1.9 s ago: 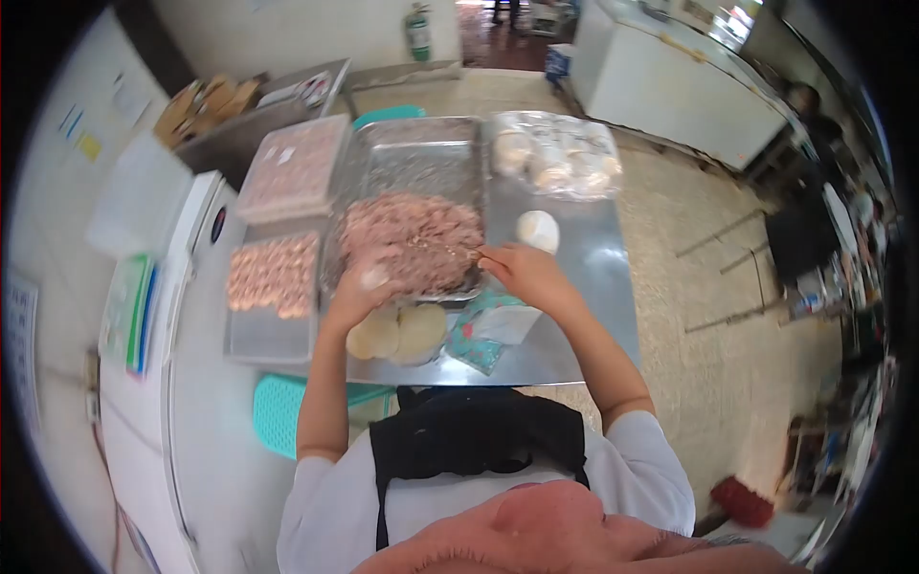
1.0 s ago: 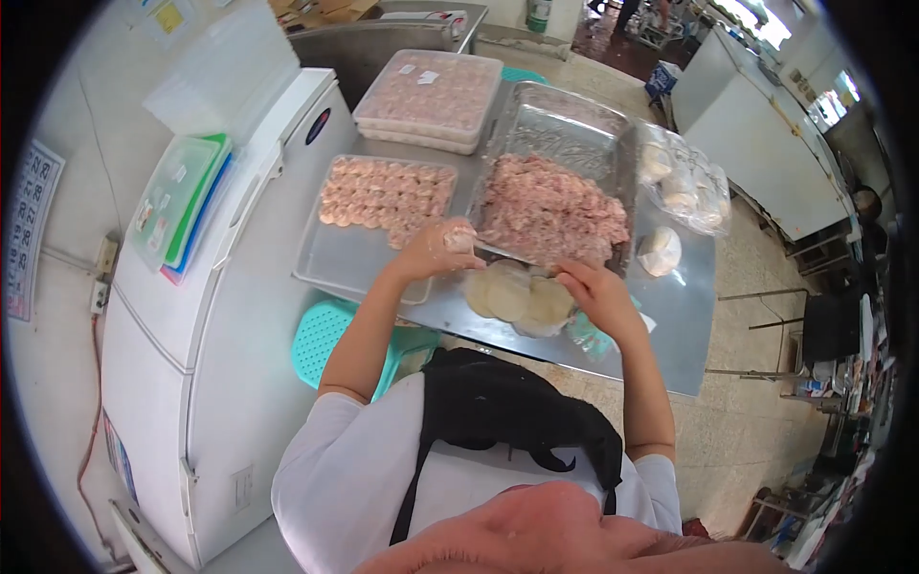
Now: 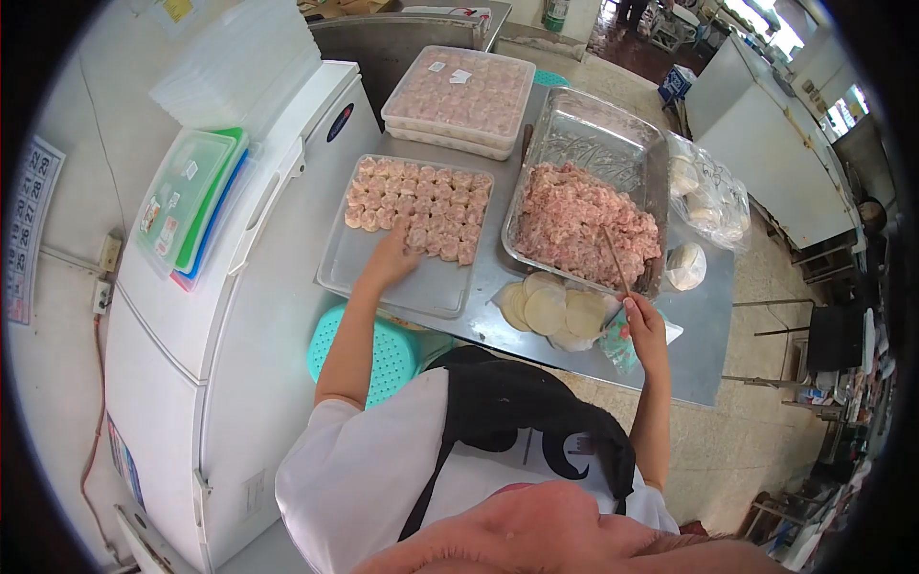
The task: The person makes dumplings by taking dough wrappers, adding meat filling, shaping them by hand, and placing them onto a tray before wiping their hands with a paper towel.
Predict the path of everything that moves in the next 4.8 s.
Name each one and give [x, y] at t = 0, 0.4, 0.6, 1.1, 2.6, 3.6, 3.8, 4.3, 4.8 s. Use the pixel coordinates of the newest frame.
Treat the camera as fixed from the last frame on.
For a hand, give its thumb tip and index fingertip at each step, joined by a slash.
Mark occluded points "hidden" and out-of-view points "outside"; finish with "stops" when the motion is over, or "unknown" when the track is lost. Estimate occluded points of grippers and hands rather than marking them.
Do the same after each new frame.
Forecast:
metal spreading knife: [616, 263] [655, 249] [619, 257] hidden [585, 266] [621, 250] [606, 240] [638, 281] [618, 254]
dumpling wrapper with meat filling: hidden hidden hidden hidden [564, 304] [560, 225] [572, 222] [556, 195] [587, 245]
left hand: [414, 252]/[408, 209] [400, 240]/[399, 207] [466, 252]/[461, 246] [600, 329]/[599, 318] [580, 302]/[579, 292] [531, 195]/[566, 191] [543, 187]/[578, 190] [573, 207]/[556, 167] [592, 264]/[600, 233]
right hand: [627, 303]/[620, 297] [683, 262]/[686, 262] [644, 276]/[646, 274] [647, 240]/[653, 243] [606, 267]/[613, 272] [642, 271]/[640, 256] [640, 267]/[636, 249] [653, 291]/[651, 284] [652, 279]/[647, 265]

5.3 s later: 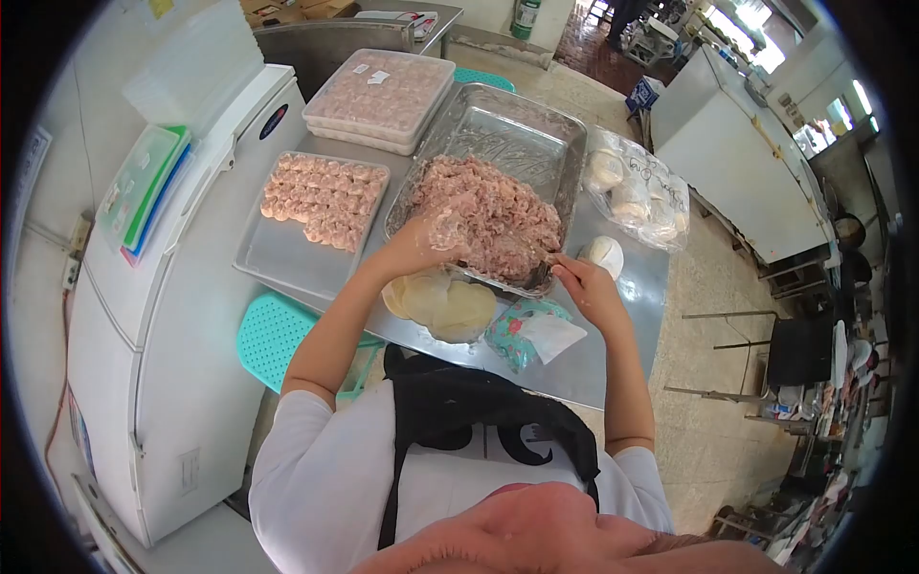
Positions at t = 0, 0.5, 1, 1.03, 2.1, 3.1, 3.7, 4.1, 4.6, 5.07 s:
metal spreading knife: [528, 250] [503, 266] [496, 275] [494, 275] [443, 257] [495, 250] [517, 283] [513, 265] [508, 242] [503, 219]
dumpling wrapper with meat filling: [448, 234] [453, 237] [463, 255] [462, 255] [297, 234] stops
dumpling wrapper with meat filling: hidden hidden hidden hidden hidden hidden hidden [465, 295] [448, 291] [454, 216]
left hand: [472, 255]/[470, 215] [474, 258]/[467, 237] [483, 284]/[490, 251] [482, 283]/[487, 253] [290, 246]/[282, 215] [309, 237]/[304, 212] [468, 319]/[466, 309] [470, 297]/[472, 292] [463, 292]/[469, 285] [432, 188]/[465, 194]
right hand: [556, 271]/[555, 260] [519, 283]/[520, 266] [533, 299]/[527, 282] [535, 296]/[530, 280] [449, 287]/[449, 275] [526, 279]/[528, 266] [536, 284]/[544, 286] [521, 276]/[526, 275] [491, 281]/[502, 287] [500, 226]/[493, 234]

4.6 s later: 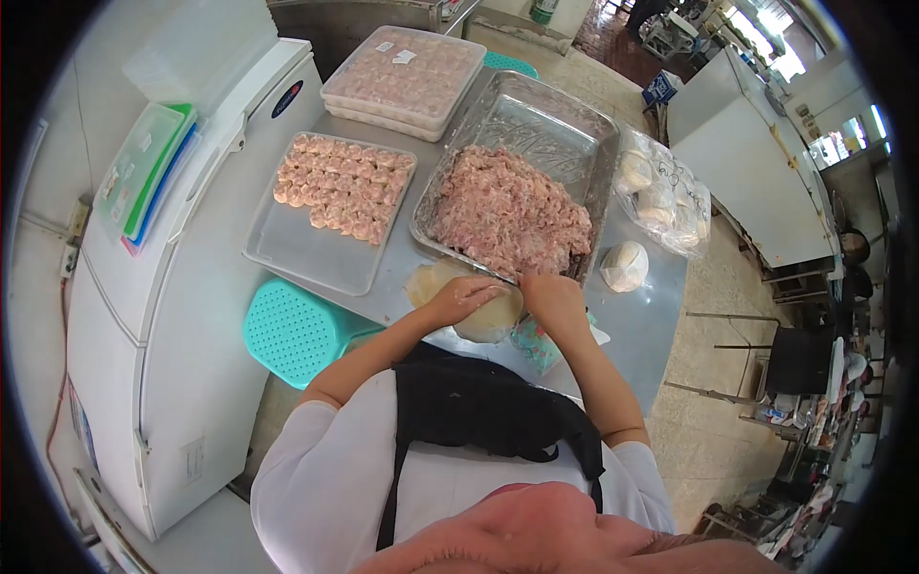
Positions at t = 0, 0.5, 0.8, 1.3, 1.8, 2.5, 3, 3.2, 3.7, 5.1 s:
metal spreading knife: [547, 248] [545, 225] [526, 233] [529, 240] [552, 265] [553, 267] [536, 250] [531, 248] [548, 262] [475, 255]
dumpling wrapper with meat filling: [481, 293] [496, 219] [478, 198] [477, 198] [497, 232] [479, 224] [483, 220] [482, 230] [493, 245] [308, 210]
left hand: [497, 295]/[501, 287] [473, 187]/[506, 195] [439, 154]/[493, 162] [459, 164]/[493, 169] [515, 266]/[528, 215] [490, 253]/[491, 202] [501, 250]/[507, 223] [500, 251]/[500, 230] [512, 271]/[505, 245] [310, 221]/[293, 188]
right hand: [526, 285]/[536, 291] [543, 232]/[533, 239] [547, 261]/[553, 246] [552, 266]/[553, 247] [584, 303]/[576, 285] [576, 284]/[577, 272] [558, 276]/[560, 257] [559, 273]/[560, 261] [578, 291]/[578, 271] [485, 300]/[484, 293]

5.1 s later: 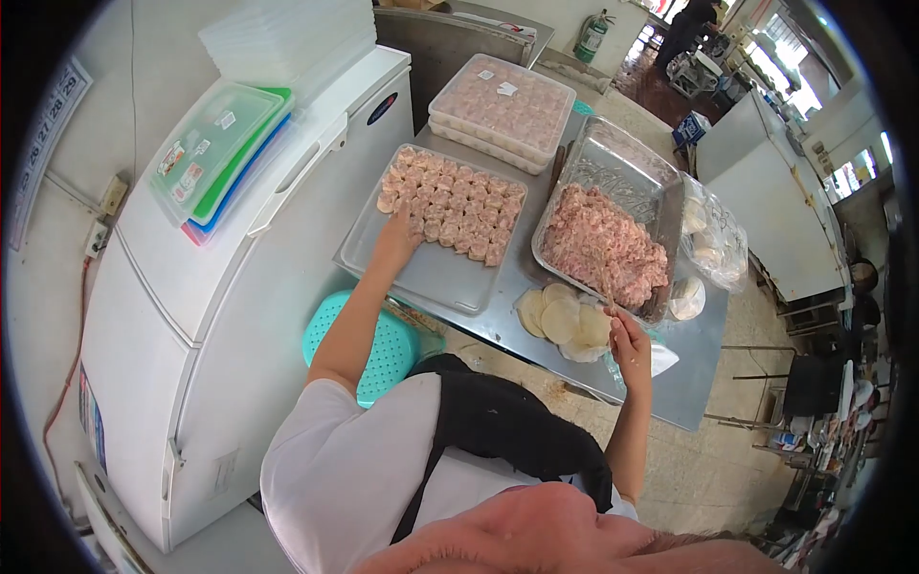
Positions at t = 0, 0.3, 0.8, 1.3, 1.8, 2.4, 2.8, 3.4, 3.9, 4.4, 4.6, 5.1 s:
metal spreading knife: [605, 281] [633, 280] [639, 284] [657, 267] [625, 272] [615, 256] [655, 248] [645, 271] [635, 273] [624, 298] [611, 294] [618, 298]
dumpling wrapper with meat filling: hidden hidden hidden hidden hidden hidden hidden [610, 305] [585, 302] [571, 302] [578, 314] [570, 312]
left hand: [421, 235]/[406, 199] [428, 243]/[420, 207] [590, 337]/[598, 321] [602, 328]/[599, 319] [596, 314]/[590, 308] [596, 309]/[591, 306] [599, 332]/[597, 325] [613, 295]/[604, 294] [586, 293]/[583, 288] [573, 304]/[575, 298] [579, 305]/[583, 301] [569, 300]/[575, 295]
right hand: [614, 320]/[607, 314] [656, 300]/[659, 307] [653, 292]/[659, 298] [666, 271]/[670, 269] [644, 281]/[647, 282] [631, 269]/[636, 269] [663, 247]/[672, 253] [658, 276]/[665, 280] [648, 264]/[653, 267] [638, 307]/[644, 312] [626, 304]/[633, 311] [630, 301]/[637, 306]

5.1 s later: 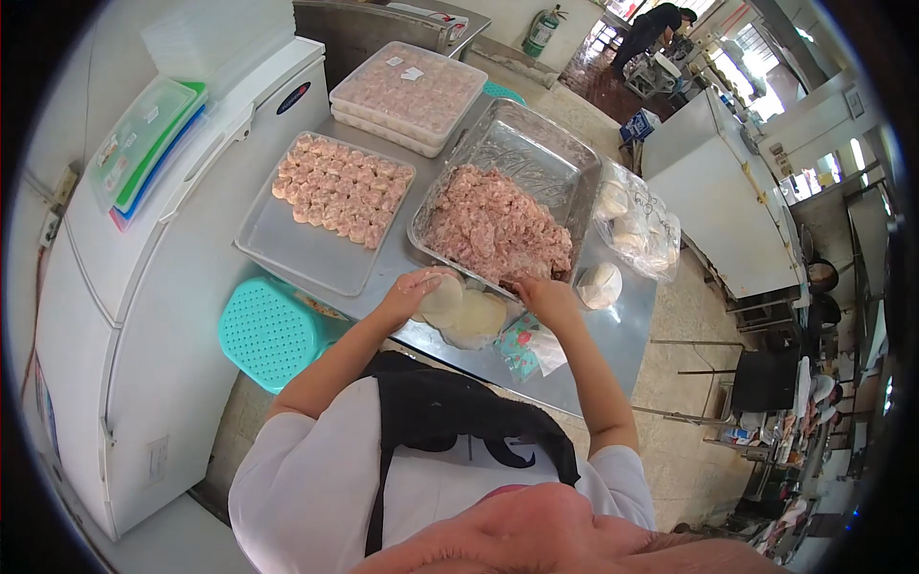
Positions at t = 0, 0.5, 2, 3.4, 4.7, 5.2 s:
metal spreading knife: [504, 281] [513, 263] [522, 267] [531, 284] [443, 247] [475, 260]
dumpling wrapper with meat filling: [442, 294] [487, 253] [455, 222] [506, 272] [273, 214] [287, 204]
left hand: [439, 281]/[449, 277] [460, 219]/[491, 218] [464, 238]/[468, 183] [521, 297]/[528, 266] [277, 225]/[271, 198] [292, 212]/[281, 180]
right hand: [517, 285]/[528, 290] [528, 277]/[523, 270] [541, 277]/[539, 289] [563, 307]/[557, 291] [445, 276]/[448, 267] [478, 292]/[481, 286]

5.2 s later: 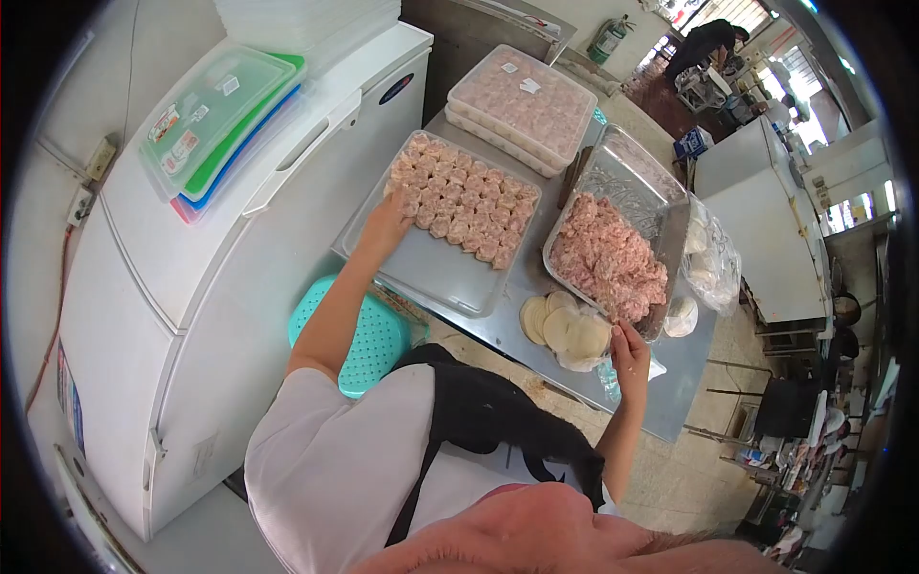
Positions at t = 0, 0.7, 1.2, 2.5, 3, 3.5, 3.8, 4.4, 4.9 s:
metal spreading knife: [612, 298] [672, 259] [634, 283] [595, 291] [608, 296] [649, 299] [627, 317] [637, 293] [640, 288]
dumpling wrapper with meat filling: hidden hidden hidden hidden [580, 313] [594, 328] [594, 340] [617, 262] [618, 251]
left hand: [411, 221]/[401, 184] [582, 340]/[588, 332] [579, 335]/[580, 324] [560, 313]/[563, 302] [576, 320]/[571, 311] [600, 324]/[603, 325] [601, 335]/[606, 334] [605, 227]/[631, 235] [618, 229]/[631, 243]
right hand: [615, 330]/[613, 322] [686, 277]/[686, 285] [644, 292]/[645, 295] [611, 297]/[610, 302] [630, 305]/[634, 309] [665, 312]/[670, 315] [642, 330]/[644, 336] [652, 321]/[649, 316] [659, 322]/[660, 316]

